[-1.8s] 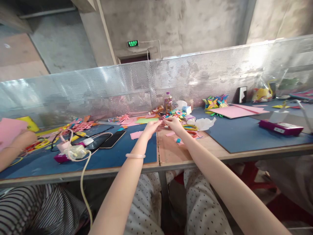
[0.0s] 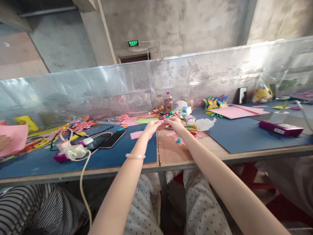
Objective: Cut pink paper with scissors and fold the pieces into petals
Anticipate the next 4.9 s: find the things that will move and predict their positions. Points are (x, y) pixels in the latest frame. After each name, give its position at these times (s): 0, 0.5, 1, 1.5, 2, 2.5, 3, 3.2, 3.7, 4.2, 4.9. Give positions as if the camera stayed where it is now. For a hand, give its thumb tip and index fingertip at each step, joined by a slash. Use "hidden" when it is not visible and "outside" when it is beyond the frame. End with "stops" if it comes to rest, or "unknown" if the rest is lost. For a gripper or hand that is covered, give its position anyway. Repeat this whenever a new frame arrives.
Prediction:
small folded pink paper petal: (162, 121) (163, 121) (162, 122) (162, 121) (162, 121) (163, 122) (163, 122) (163, 122) (161, 122) (156, 120) (150, 125)
left hand: (164, 121)/(166, 121) (164, 121)/(166, 121) (165, 121)/(167, 121) (165, 122)/(168, 122) (164, 123)/(167, 122) (166, 123)/(168, 122) (166, 123)/(168, 123) (166, 123)/(167, 123) (165, 124)/(164, 124) (158, 117)/(161, 122) (142, 115)/(148, 118)
right hand: (165, 121)/(163, 122) (165, 120)/(163, 121) (165, 120)/(164, 122) (165, 120)/(163, 121) (166, 120)/(163, 121) (165, 121)/(163, 122) (165, 120)/(165, 123) (165, 121)/(164, 123) (163, 122)/(162, 124) (164, 120)/(164, 123) (183, 113)/(186, 116)

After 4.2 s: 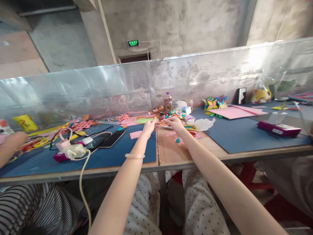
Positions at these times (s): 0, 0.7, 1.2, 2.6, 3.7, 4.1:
small folded pink paper petal: (156, 120) (149, 125) (145, 129) stops
left hand: (157, 117)/(161, 122) (142, 115)/(148, 118) (138, 115)/(141, 117) (140, 138)/(142, 132) (139, 135)/(140, 132) (138, 126)/(137, 125)
right hand: (164, 120)/(164, 123) (182, 113)/(185, 116) unknown

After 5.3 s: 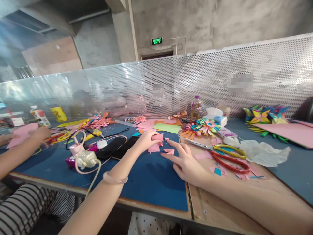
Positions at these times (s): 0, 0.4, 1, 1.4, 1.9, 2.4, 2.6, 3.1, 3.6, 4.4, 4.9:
pink paper square: (158, 138) (158, 138) (145, 122) (146, 141) (154, 146) (153, 145) (153, 145) (151, 140) (151, 129) (174, 167) (183, 162)
left hand: (161, 141)/(161, 136) (162, 141)/(161, 136) (148, 124)/(146, 118) (149, 137)/(145, 135) (154, 146)/(155, 141) (156, 149)/(154, 140) (156, 149)/(154, 140) (152, 142)/(152, 136) (153, 132)/(152, 125) (171, 160)/(174, 159) (161, 159)/(155, 146)
right hand: (178, 162)/(162, 156) (176, 166)/(160, 162) (177, 166)/(162, 159) (175, 169)/(162, 167) (175, 166)/(166, 168) (175, 165)/(164, 164) (175, 165)/(164, 164) (176, 166)/(164, 163) (175, 138)/(166, 134) (176, 162)/(175, 160) (188, 155)/(186, 154)

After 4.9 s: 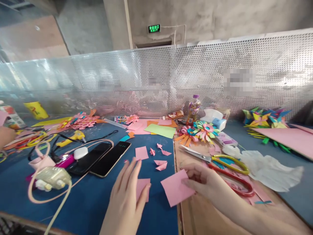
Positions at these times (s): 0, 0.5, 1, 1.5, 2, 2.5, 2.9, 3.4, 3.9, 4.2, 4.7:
pink paper square: (177, 187) (198, 165) (197, 173) (198, 176) (201, 179) (202, 167) (202, 168) (205, 167) (205, 167) (205, 169) (206, 170)
pink paper square: (143, 189) (141, 186) (139, 183) stops
left hand: (148, 186)/(143, 164) (199, 157)/(199, 159) (201, 163)/(206, 166) (203, 169)/(204, 163) (205, 171)/(201, 163) (207, 168)/(205, 163) (204, 168)/(204, 168) (206, 168)/(208, 169) (208, 170)/(208, 168) (206, 169)/(205, 172) (204, 171)/(205, 174)
right hand: (183, 179)/(181, 174) (207, 159)/(202, 160) (212, 182)/(198, 173) (208, 172)/(204, 176) (207, 181)/(201, 184) (207, 169)/(204, 172) (207, 172)/(203, 175) (208, 170)/(209, 175) (208, 170)/(208, 174) (206, 176)/(206, 182) (207, 183)/(204, 185)

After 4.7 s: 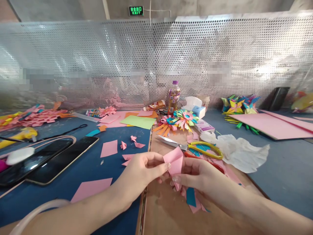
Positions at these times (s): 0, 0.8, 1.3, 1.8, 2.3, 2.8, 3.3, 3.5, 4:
pink paper square: (175, 163) (175, 162) (174, 162) (174, 162) (175, 163) (176, 164) (176, 164) (176, 164) (171, 157)
left hand: (171, 164)/(173, 167) (173, 168)/(173, 167) (171, 167)/(172, 167) (170, 166)/(170, 169) (170, 166)/(171, 167) (171, 169)/(172, 169) (172, 169)/(172, 169) (172, 168)/(172, 169) (168, 160)/(168, 160)
right hand: (174, 179)/(173, 181) (174, 177)/(171, 179) (174, 180)/(171, 181) (172, 183)/(172, 182) (172, 187)/(171, 183) (173, 193)/(170, 186) (173, 185)/(172, 188) (174, 186)/(173, 188) (177, 185)/(168, 165)

